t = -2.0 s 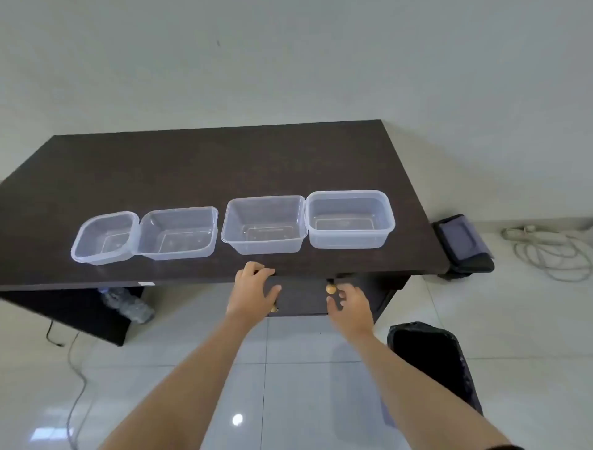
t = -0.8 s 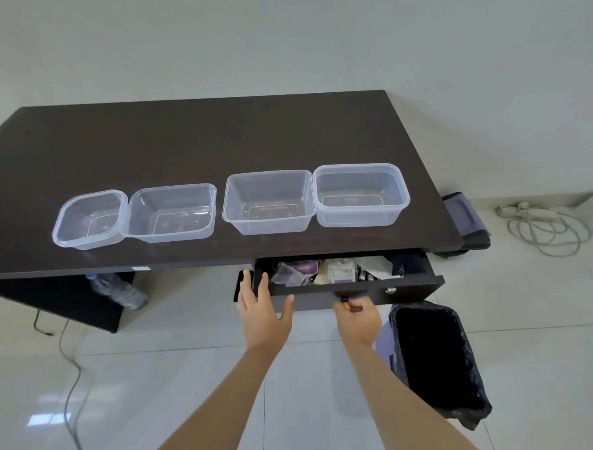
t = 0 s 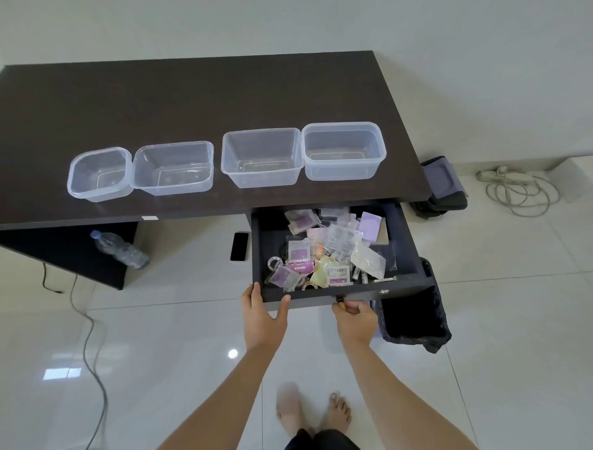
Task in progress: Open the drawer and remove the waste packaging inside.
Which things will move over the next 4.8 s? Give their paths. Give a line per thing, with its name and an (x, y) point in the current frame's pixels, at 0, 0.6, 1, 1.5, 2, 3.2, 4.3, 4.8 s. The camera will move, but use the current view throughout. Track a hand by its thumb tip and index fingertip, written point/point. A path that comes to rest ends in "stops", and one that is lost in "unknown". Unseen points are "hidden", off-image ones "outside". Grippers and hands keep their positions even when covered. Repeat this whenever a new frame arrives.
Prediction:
bunch of clear wrappers with purple labels: (306, 223) (306, 223) (306, 223) (306, 223) (326, 237) (317, 212) (507, 205) (441, 263)
bunch of crumpled clear wrappers: (347, 245) (347, 245) (347, 245) (347, 245) (346, 260) (374, 242) (521, 239) (452, 285)
left hand: (286, 295)/(256, 282) (286, 324)/(256, 308) (300, 313)/(277, 289) (329, 247)/(318, 220) (322, 239)/(321, 234) (309, 206)/(301, 205) (498, 203)/(486, 201) (433, 268)/(428, 263)
right hand: (336, 305)/(340, 304) (339, 329)/(343, 328) (345, 321)/(359, 319) (326, 289)/(356, 234) (346, 283)/(341, 259) (382, 246)/(384, 256) (534, 239)/(542, 252) (464, 286)/(470, 291)

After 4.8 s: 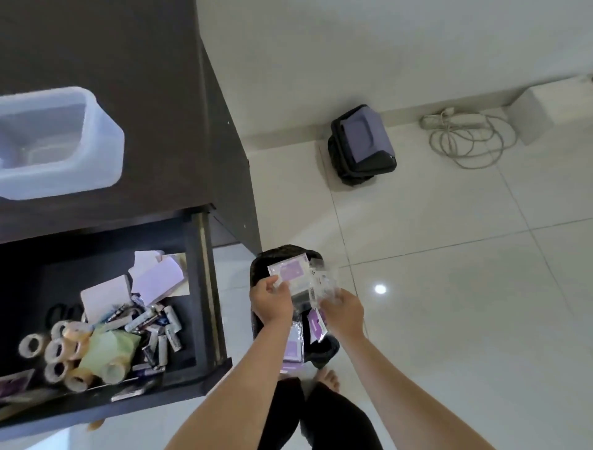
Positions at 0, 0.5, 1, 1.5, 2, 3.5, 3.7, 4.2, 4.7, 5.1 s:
bunch of clear wrappers with purple labels: (292, 278) (284, 295) (285, 327) (285, 328) (277, 314) stops
bunch of crumpled clear wrappers: (321, 297) (311, 305) (297, 310) stops
small clear and purple wrapper: (15, 383) (15, 383) (15, 383) (15, 383) (15, 383) (19, 403) (4, 412) (24, 405) (71, 376) (148, 336)
left hand: (285, 283)/(279, 278) (274, 299)/(268, 292) (272, 311)/(268, 305) (288, 368)/(287, 351) (272, 357)/(274, 342) (26, 394)/(20, 384) (28, 406)/(4, 405) (21, 419)/(48, 404) (65, 384)/(54, 399) (135, 353)/(112, 318)
right hand: (327, 302)/(329, 312) (300, 310)/(309, 299) (300, 321)/(313, 299) (296, 369)/(299, 353) (293, 373)/(292, 359) (113, 379)/(108, 365) (119, 391)/(119, 367) (159, 364)/(165, 346) (97, 379)/(92, 362) (183, 325)/(178, 329)

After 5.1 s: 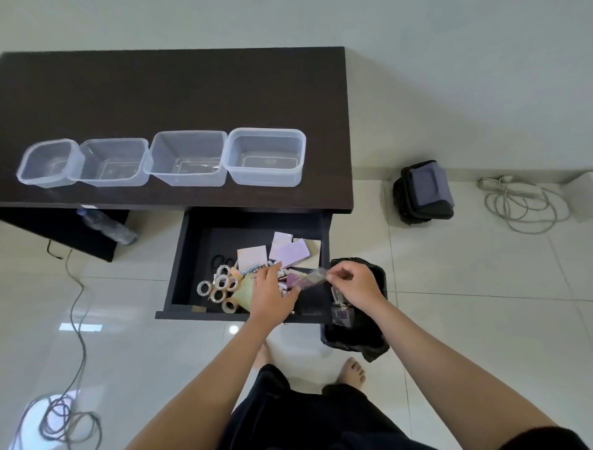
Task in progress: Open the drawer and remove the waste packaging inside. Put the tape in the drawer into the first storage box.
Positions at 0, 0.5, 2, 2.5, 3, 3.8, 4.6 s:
small clear and purple wrapper: (308, 278) (375, 281) hidden hidden hidden hidden hidden
pair of orange tape rolls: (213, 285) (213, 285) (223, 272) (225, 275) (225, 283) (116, 210) (50, 169)
pair of orange tape rolls: (230, 275) (230, 275) (230, 275) (238, 277) (247, 277) (143, 205) (65, 167)
left hand: (297, 286)/(281, 264) (339, 300)/(326, 275) (218, 277)/(214, 262) (219, 275)/(228, 262) (215, 281)/(224, 278) (105, 209)/(106, 203) (34, 162)/(45, 154)
right hand: (327, 277)/(327, 278) (386, 296)/(386, 300) (248, 275)/(248, 270) (241, 279)/(239, 279) (248, 281)/(246, 279) (138, 209)/(136, 207) (53, 160)/(54, 153)

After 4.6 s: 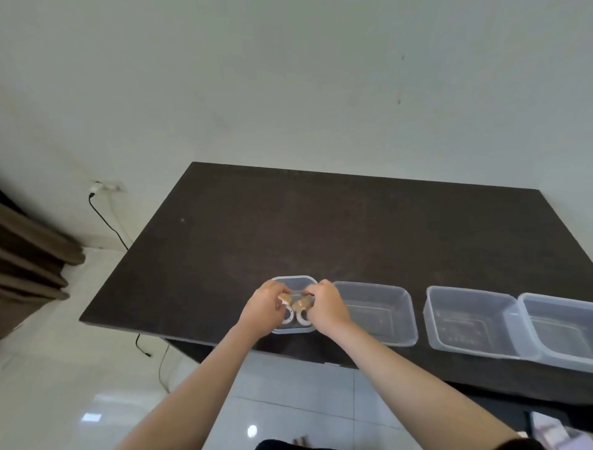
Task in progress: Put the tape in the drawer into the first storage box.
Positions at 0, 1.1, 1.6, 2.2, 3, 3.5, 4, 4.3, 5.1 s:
orange tape rolls with white cores: outside outside outside outside outside outside outside (431, 413) (289, 306)
orange tape rolls with white cores: outside outside outside outside outside outside outside (452, 408) (303, 305)
left hand: (281, 304)/(287, 293) outside outside outside outside outside outside (430, 413)/(445, 413) (282, 300)/(284, 292)
right hand: (307, 306)/(301, 296) outside outside outside outside outside outside (470, 418)/(464, 409) (314, 298)/(300, 296)

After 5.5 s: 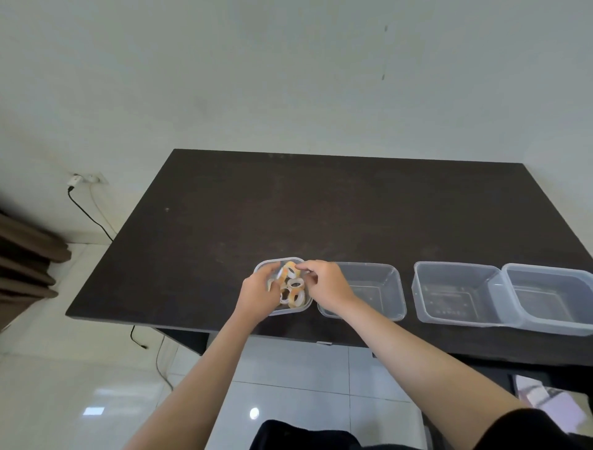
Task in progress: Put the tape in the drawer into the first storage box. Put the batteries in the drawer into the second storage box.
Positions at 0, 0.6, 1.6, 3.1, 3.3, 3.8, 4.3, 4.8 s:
handful of dark and gold batteries: hidden hidden (526, 443) (513, 414) (480, 390) (347, 297) (354, 287) (354, 282)
handful of white batteries: hidden hidden outside (583, 436) (547, 403) (403, 298) (372, 287) (368, 298)
left hand: (277, 280)/(279, 264) (375, 341)/(376, 328) outside/(521, 420) (528, 423)/(536, 418) (492, 400)/(502, 396) (355, 306)/(358, 303) (355, 292)/(353, 288) (353, 286)/(354, 268)
right hand: (309, 276)/(296, 267) (405, 332)/(396, 326) outside/(551, 435) outside/(592, 446) (542, 420)/(555, 414) (398, 314)/(404, 306) (368, 297)/(370, 293) (371, 294)/(363, 277)

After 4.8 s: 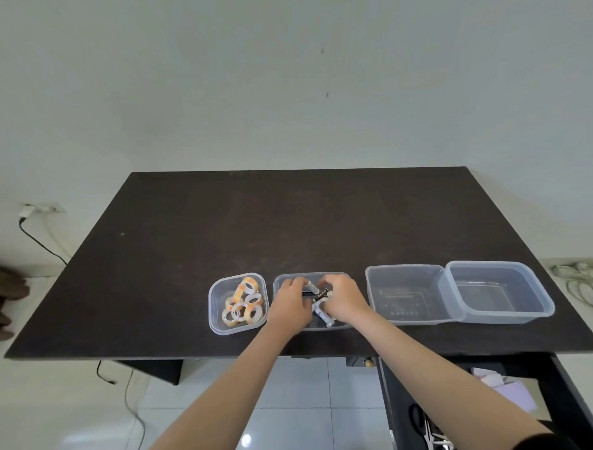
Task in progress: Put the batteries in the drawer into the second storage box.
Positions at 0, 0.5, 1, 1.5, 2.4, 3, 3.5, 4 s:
handful of dark and gold batteries: (310, 292) (295, 303) stops
small bunch of AA batteries: hidden hidden (514, 425) (514, 425) (508, 427) (516, 446) outside outside
green sticky note pad: outside outside outside outside outside (460, 440) stops
left hand: (306, 296)/(308, 278) (348, 316)/(345, 301) (469, 387)/(461, 371) outside/(483, 428) outside/(464, 448) outside/(486, 417) outside outside
right hand: (325, 302)/(317, 287) (368, 306)/(360, 296) (499, 376)/(490, 371) outside/(516, 439) outside/(497, 416) outside/(505, 432) outside outside

